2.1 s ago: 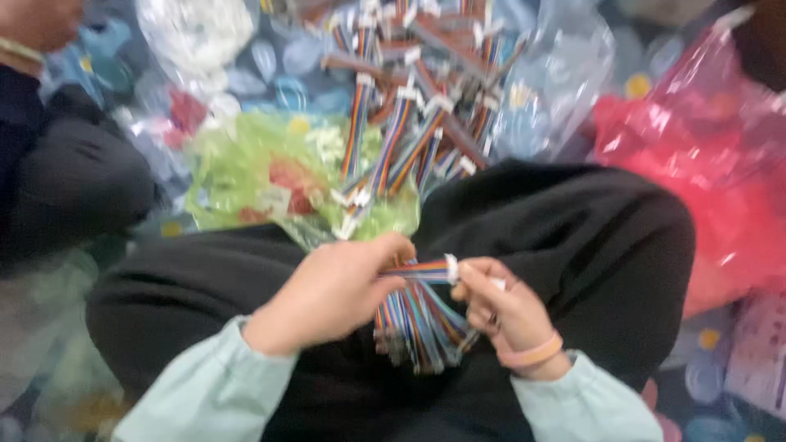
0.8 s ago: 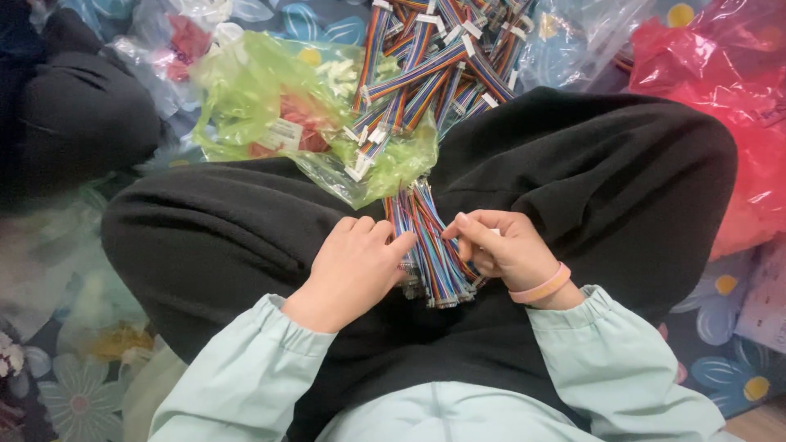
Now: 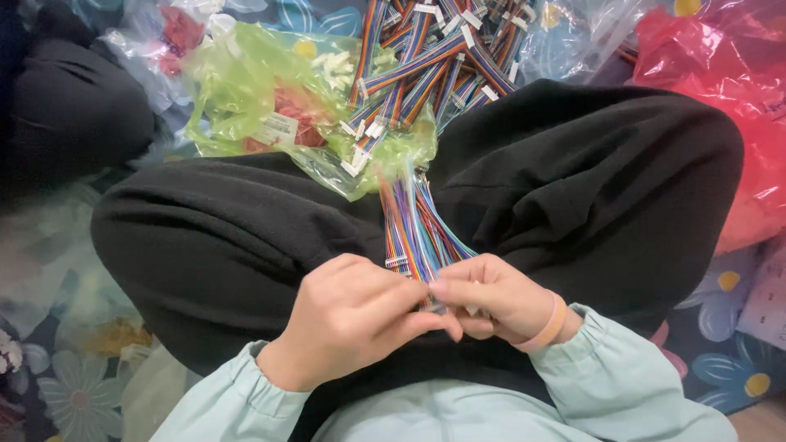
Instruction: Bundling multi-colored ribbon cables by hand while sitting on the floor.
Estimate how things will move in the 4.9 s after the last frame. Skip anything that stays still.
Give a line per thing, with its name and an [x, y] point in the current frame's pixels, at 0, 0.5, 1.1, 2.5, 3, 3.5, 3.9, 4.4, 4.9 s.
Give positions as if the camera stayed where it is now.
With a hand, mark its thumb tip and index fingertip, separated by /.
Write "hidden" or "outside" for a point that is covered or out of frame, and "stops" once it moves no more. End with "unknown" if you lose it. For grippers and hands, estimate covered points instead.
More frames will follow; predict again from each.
rainbow ribbon cable: [415, 252] [420, 228] [398, 232] [409, 294] [405, 293] [394, 278] [387, 277] [369, 264] [381, 274]
handful of white plastic connectors: [479, 258] [468, 285] [468, 288] [498, 245] [497, 243] [474, 246] [493, 245] [500, 251] hidden
left hand: [440, 320]/[423, 296] [435, 279]/[455, 267] [405, 218]/[418, 221] [440, 265]/[450, 278] [441, 264]/[450, 267] [435, 240]/[445, 235] [423, 240]/[434, 237] [398, 224]/[408, 222] [423, 242]/[431, 244]
right hand: [441, 286]/[446, 312] [438, 295]/[427, 302] [428, 300]/[436, 312] [449, 237]/[431, 237] [449, 241]/[443, 237] [485, 219]/[451, 200] [494, 214]/[464, 197] [482, 222]/[465, 193] [471, 208]/[448, 218]

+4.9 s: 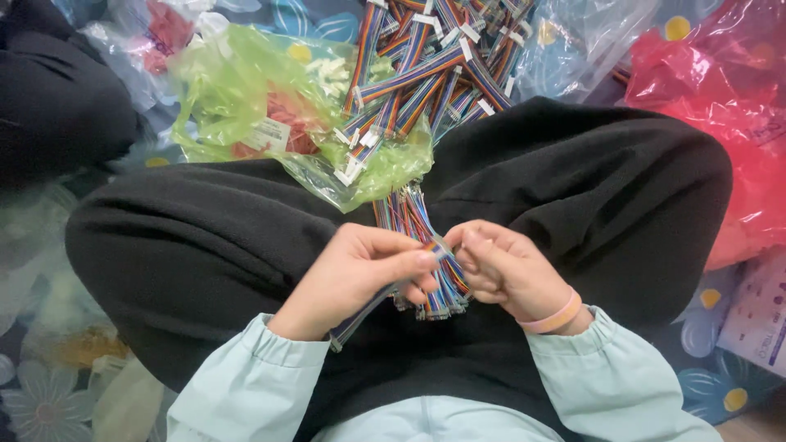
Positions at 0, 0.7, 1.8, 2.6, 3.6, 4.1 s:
rainbow ribbon cable: [386, 291] [385, 287] [394, 315] [389, 311] [384, 311] [384, 298]
white plastic connector: hidden hidden [452, 276] [464, 284] [458, 292] [452, 287]
left hand: [428, 260]/[435, 261] [425, 255]/[433, 253] [449, 298]/[456, 298] [441, 304]/[443, 307] [437, 310]/[434, 312] [436, 304]/[434, 313]
right hand: [472, 228]/[449, 236] [433, 168]/[439, 167] [466, 292]/[451, 264] [476, 286]/[462, 276] [468, 296]/[462, 283] [453, 297]/[453, 284]

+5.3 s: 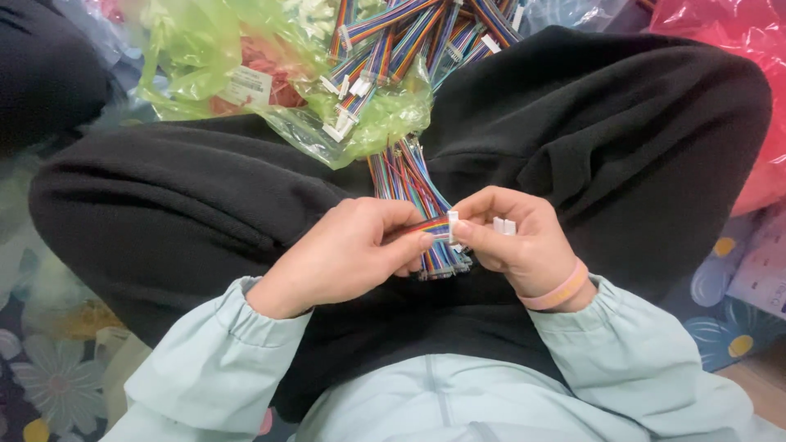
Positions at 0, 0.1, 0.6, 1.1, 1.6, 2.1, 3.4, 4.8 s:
rainbow ribbon cable: [387, 237] [384, 238] [383, 242] [380, 244] [381, 59] [358, 33] stops
rainbow ribbon cable: hidden hidden hidden hidden hidden hidden [411, 203] [392, 211]
handful of white plastic connectors: [504, 226] [495, 225] [494, 235] [496, 230] [502, 234] [508, 238] [468, 269] [463, 267]
left hand: [417, 243]/[419, 258] [422, 239]/[417, 254] [419, 240]/[416, 269] [419, 238]/[410, 266] [402, 129]/[397, 101] [386, 221]/[377, 218] [426, 270]/[452, 241] [403, 215]/[423, 218]
right hand: [459, 228]/[459, 219] [451, 225]/[451, 216] [446, 239]/[446, 232] [448, 240]/[447, 229] [455, 246]/[467, 241] [498, 223]/[484, 220] [436, 280]/[423, 285] [425, 274]/[418, 280]

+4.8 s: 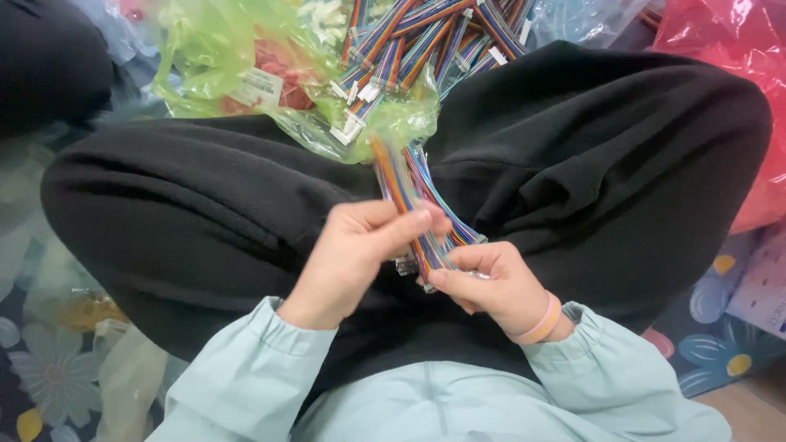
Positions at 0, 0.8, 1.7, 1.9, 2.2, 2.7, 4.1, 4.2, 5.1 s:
rainbow ribbon cable: [408, 215] [393, 226] [415, 285] [411, 284] [404, 270] [407, 271] [404, 290] [404, 290] [389, 292]
handful of white plastic connectors: [474, 274] [474, 288] [494, 246] [499, 234] hidden hidden [494, 255] stops
white plastic connector: hidden hidden hidden hidden hidden hidden [474, 239] [473, 244] [470, 265]
left hand: [421, 220]/[439, 224] [361, 165]/[384, 155] [451, 256]/[441, 279] [449, 251]/[431, 276] [446, 236]/[457, 237] [442, 240]/[458, 239] [455, 266]/[470, 269] [455, 266]/[467, 271] [446, 285]/[446, 301]
right hand: [436, 278]/[428, 285] [428, 293]/[418, 298] [469, 222]/[447, 228] [459, 228]/[442, 224] [472, 211]/[454, 213] [475, 223]/[449, 217] [484, 230]/[474, 223] [486, 234]/[478, 229] [484, 273]/[468, 262]

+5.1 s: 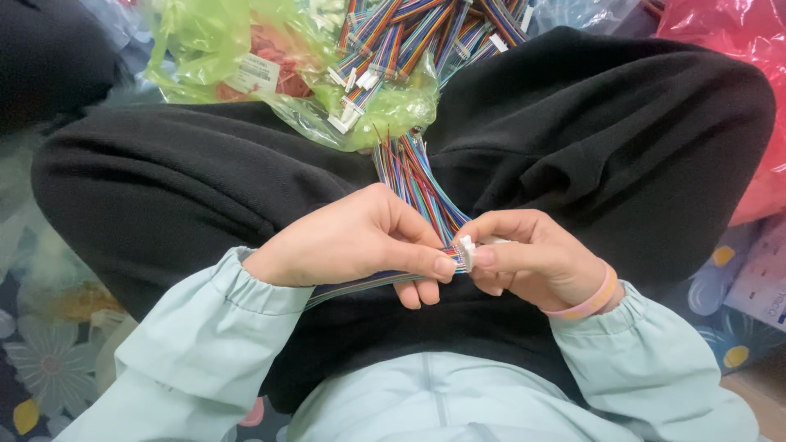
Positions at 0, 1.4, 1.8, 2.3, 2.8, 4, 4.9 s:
rainbow ribbon cable: [383, 280] [381, 274] [383, 273] [383, 269] [379, 253] [399, 235] [401, 229]
handful of white plastic connectors: [497, 242] [503, 241] [503, 241] [504, 240] [496, 237] [512, 228] [516, 220]
white plastic connector: [467, 252] [461, 255] [460, 256] [459, 256] [452, 244] [468, 226] [469, 222]
left hand: [443, 271]/[443, 288] [439, 271]/[437, 286] [437, 273]/[438, 284] [440, 267]/[440, 278] [431, 253]/[431, 268] [442, 238]/[445, 262] [441, 229]/[440, 244]
right hand: [481, 259]/[465, 248] [473, 259]/[457, 244] [473, 262]/[457, 247] [470, 261]/[457, 252] [465, 250]/[451, 237] [472, 229]/[468, 218] [474, 224]/[470, 213]

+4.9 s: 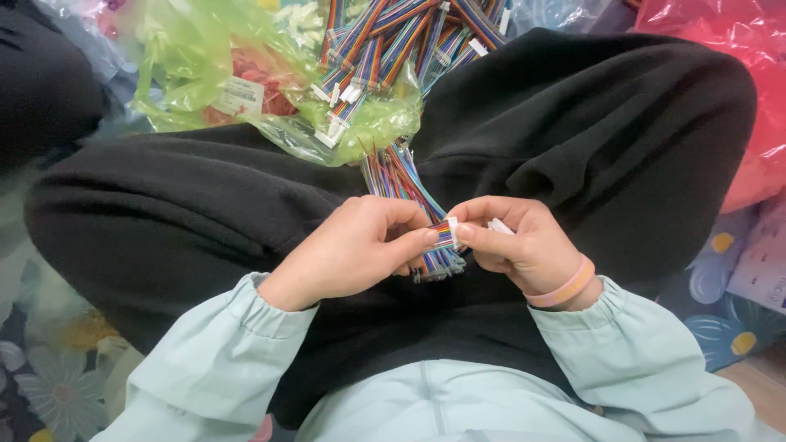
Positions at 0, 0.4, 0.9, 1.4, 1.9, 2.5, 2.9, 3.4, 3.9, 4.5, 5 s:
rainbow ribbon cable: [387, 243] [378, 249] [381, 252] [382, 253] [390, 218] [409, 25] stops
rainbow ribbon cable: hidden hidden hidden hidden hidden hidden [312, 150] [413, 197] [402, 183] [382, 221] [385, 227]
handful of white plastic connectors: [500, 227] [493, 228] [494, 229] [494, 228] hidden hidden hidden hidden [470, 258] [467, 276] [461, 284]
white plastic connector: [453, 232] [449, 236] [450, 235] [453, 237] [451, 207] hidden hidden hidden hidden hidden hidden
left hand: [425, 241]/[426, 256] [421, 240]/[418, 251] [431, 240]/[424, 256] [428, 238]/[417, 252] [383, 233]/[379, 240] [389, 244]/[382, 227] [266, 139]/[274, 89] [393, 236]/[390, 240] [429, 237]/[438, 223] [337, 151]/[357, 141] [351, 160]/[377, 151]
right hand: [460, 233]/[455, 223] [458, 238]/[455, 226] [458, 238]/[454, 231] [460, 241]/[454, 232] [472, 216]/[456, 208] [471, 198]/[447, 195] [452, 209]/[430, 217] [440, 251]/[414, 253] [425, 264]/[436, 279] [415, 282]/[416, 287] [420, 296]/[407, 297]

